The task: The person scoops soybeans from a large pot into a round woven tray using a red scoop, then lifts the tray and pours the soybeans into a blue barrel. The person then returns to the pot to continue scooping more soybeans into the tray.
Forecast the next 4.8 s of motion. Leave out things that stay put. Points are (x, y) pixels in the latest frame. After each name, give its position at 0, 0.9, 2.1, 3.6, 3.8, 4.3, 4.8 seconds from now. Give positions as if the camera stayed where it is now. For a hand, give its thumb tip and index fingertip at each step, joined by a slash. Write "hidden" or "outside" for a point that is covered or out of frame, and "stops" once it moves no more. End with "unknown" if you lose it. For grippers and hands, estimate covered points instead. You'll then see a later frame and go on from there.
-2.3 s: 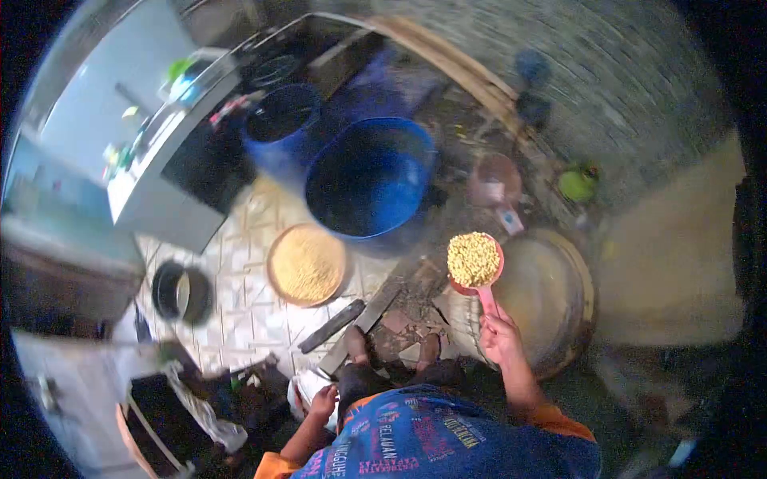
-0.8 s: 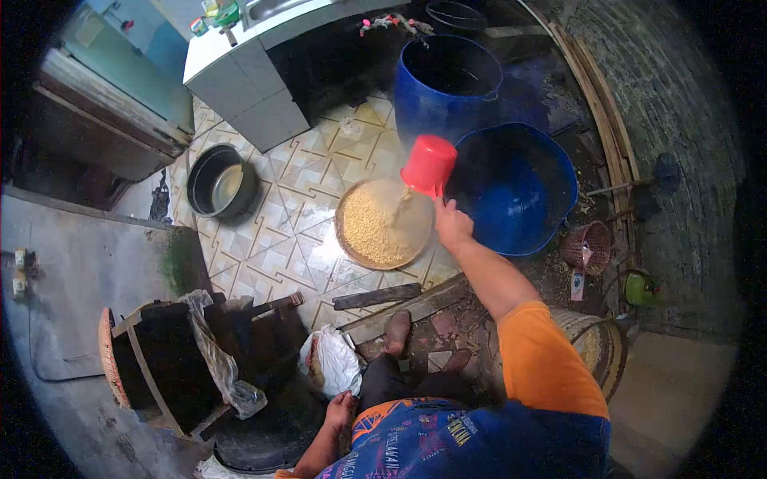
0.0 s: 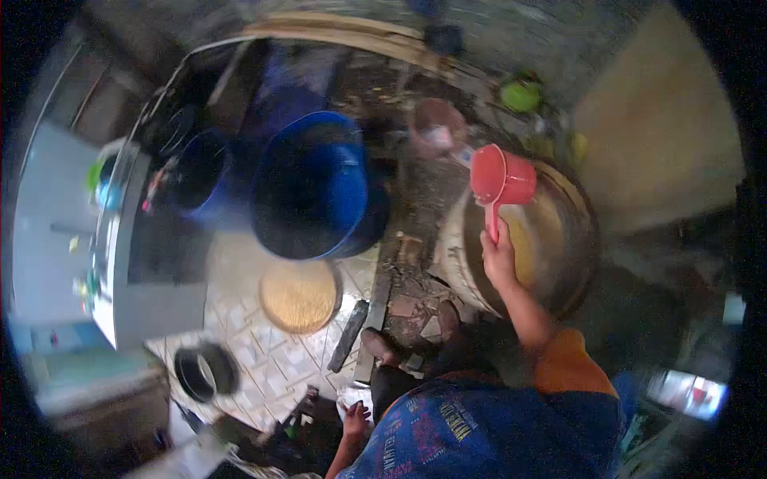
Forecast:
red plastic scoop: (501, 180) (518, 231) (525, 241) (243, 280) (228, 278) (230, 260) (490, 190)
left hand: (359, 401)/(363, 398) (411, 393)/(409, 394) (389, 385)/(389, 384) (344, 433)/(350, 433) (338, 431)/(344, 429) (345, 422)/(350, 419) (362, 400)/(365, 400)
right hand: (483, 234)/(491, 217) (500, 237)/(501, 236) (541, 281)/(538, 270) (257, 296)/(259, 291) (248, 292)/(245, 284) (266, 292)/(249, 279) (473, 245)/(482, 228)

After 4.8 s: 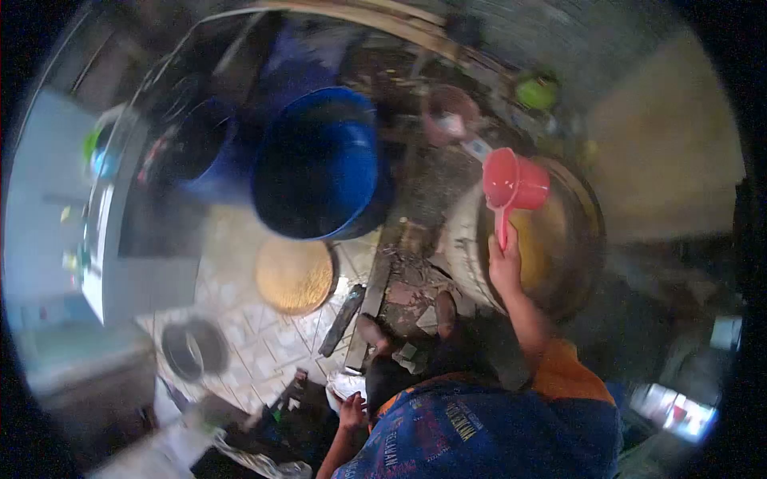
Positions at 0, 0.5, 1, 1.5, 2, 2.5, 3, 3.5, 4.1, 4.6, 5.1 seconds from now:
red plastic scoop: (514, 183) (533, 283) (482, 259) (502, 232) (520, 227) (345, 269) (283, 259) (245, 244) (267, 209) (514, 176) (510, 225)
left hand: (358, 391)/(360, 390) (403, 373)/(402, 374) (406, 385)/(402, 379) (406, 369)/(406, 366) (390, 378)/(390, 377) (356, 405)/(362, 402) (337, 427)/(344, 425) (332, 422)/(338, 418) (334, 412)/(341, 410) (356, 389)/(358, 387) (382, 375)/(381, 374)
right hand: (492, 238)/(502, 222) (511, 294)/(515, 286) (476, 263)/(475, 264) (526, 262)/(525, 260) (547, 277)/(541, 260) (365, 303)/(359, 291) (275, 288)/(273, 283) (255, 272)/(254, 264) (281, 265)/(263, 247) (491, 231)/(499, 212) (532, 264)/(526, 256)

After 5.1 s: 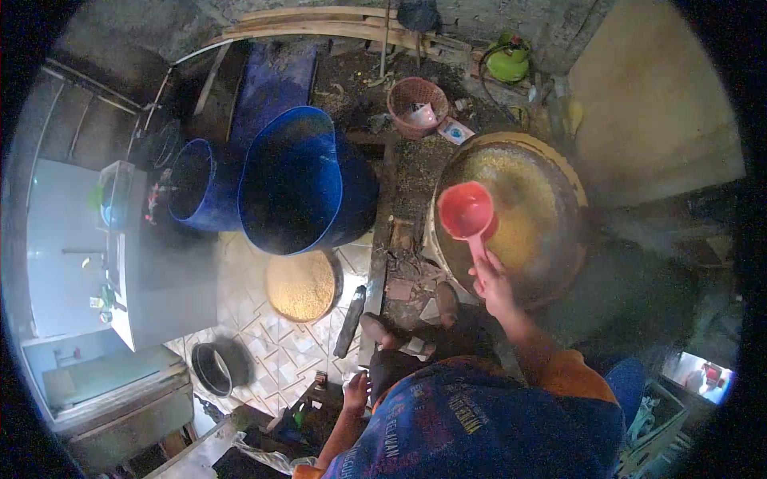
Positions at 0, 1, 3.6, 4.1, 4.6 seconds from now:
red plastic scoop: (467, 213) (365, 282) (495, 268) stops
left hand: (362, 372)/(366, 371) (378, 405)/(376, 397) unknown
right hand: (481, 255)/(479, 246) (374, 298)/(377, 299) (494, 365)/(493, 367) (514, 390)/(510, 392) (546, 363)/(543, 364)

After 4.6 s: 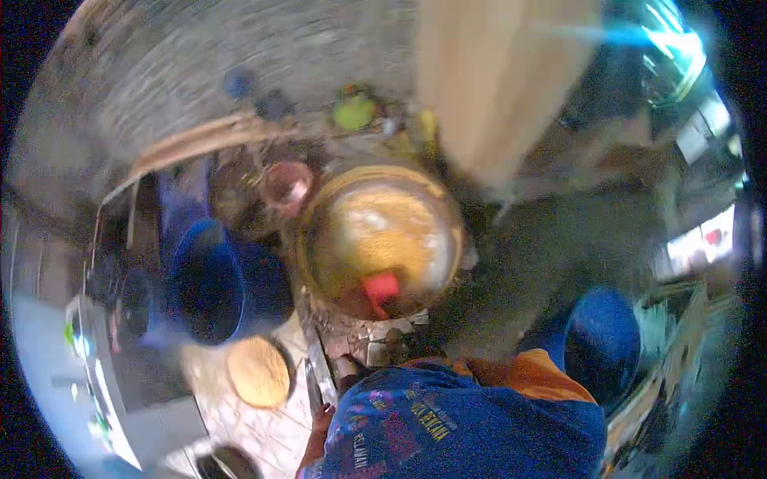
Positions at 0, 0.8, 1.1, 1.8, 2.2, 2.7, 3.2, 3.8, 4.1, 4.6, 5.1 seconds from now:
left hand: (340, 408)/(336, 401) (315, 442)/(321, 440) (308, 452)/(312, 447) (308, 449)/(307, 444) (279, 447)/(284, 443) (272, 445)/(279, 444) (283, 445)/(289, 445) (278, 450)/(285, 447) (272, 454)/(278, 451) (273, 455)/(276, 448) (301, 451)/(304, 444)
right hand: (474, 348)/(475, 350) (406, 383)/(419, 374) (434, 334)/(434, 329) (329, 354)/(336, 355) (328, 329)/(334, 331) (278, 343)/(285, 341) (295, 321)/(302, 325) (294, 330)/(302, 330) (313, 319)/(321, 324) (312, 322)/(320, 322) (308, 321)/(309, 323)

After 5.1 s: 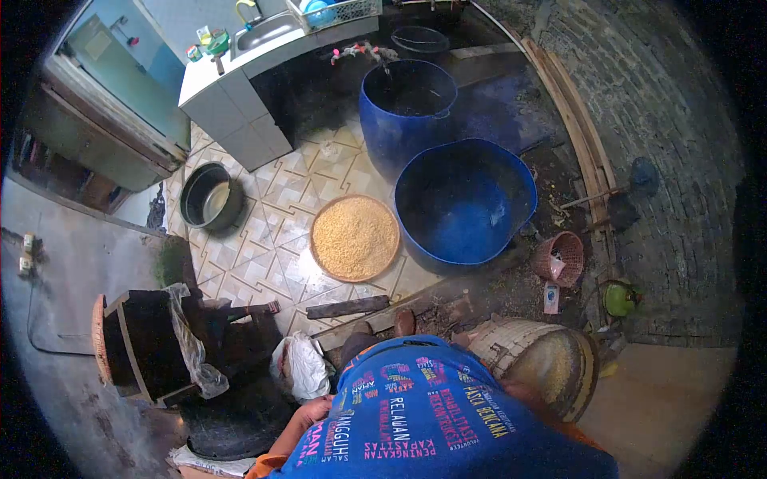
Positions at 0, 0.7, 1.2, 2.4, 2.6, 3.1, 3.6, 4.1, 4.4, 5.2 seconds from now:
left hand: (343, 404)/(351, 402) (337, 388)/(342, 384) (409, 362)/(435, 315) (315, 354)/(310, 346) (306, 362)/(301, 357) (271, 322)/(268, 319) (236, 238)/(235, 234) (234, 198)/(237, 195) (233, 175)/(236, 175) (240, 156)/(250, 150)
right hand: (497, 392)/(489, 384) (488, 350)/(486, 349) (431, 286)/(437, 270) (456, 321)/(457, 316) (453, 309)/(454, 305) (413, 233)/(416, 229) (364, 217)/(374, 218) (344, 194)/(350, 195) (337, 187)/(341, 189) (339, 157)/(342, 162)

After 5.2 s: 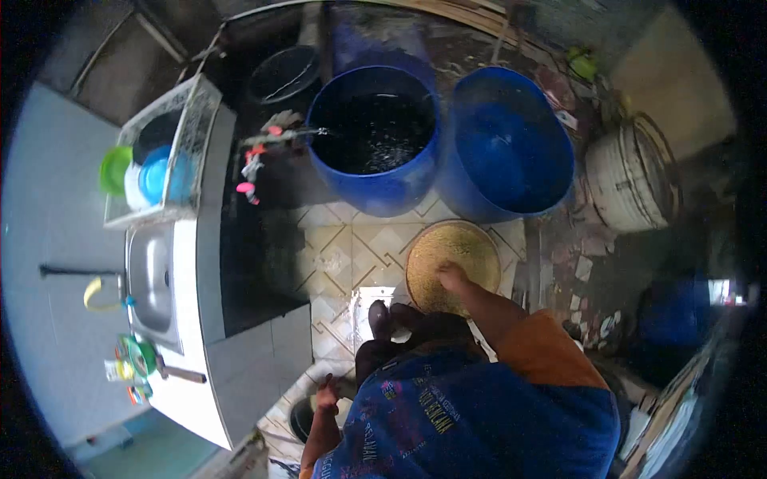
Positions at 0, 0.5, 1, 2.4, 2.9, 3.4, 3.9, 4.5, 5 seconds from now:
left hand: (344, 390)/(339, 374) (323, 323)/(325, 314) (333, 343)/(332, 338) (381, 315)/(382, 315) (429, 348)/(443, 318) (371, 298)/(377, 288) (347, 325)/(345, 320) (392, 329)/(388, 322) (397, 341)/(390, 326)
right hand: (433, 268)/(436, 266) (471, 345)/(474, 345) (467, 329)/(470, 321) (494, 335)/(492, 331) (480, 359)/(484, 355) (477, 350)/(477, 350) (473, 339)/(473, 340) (480, 312)/(483, 310) (479, 313)/(481, 307)

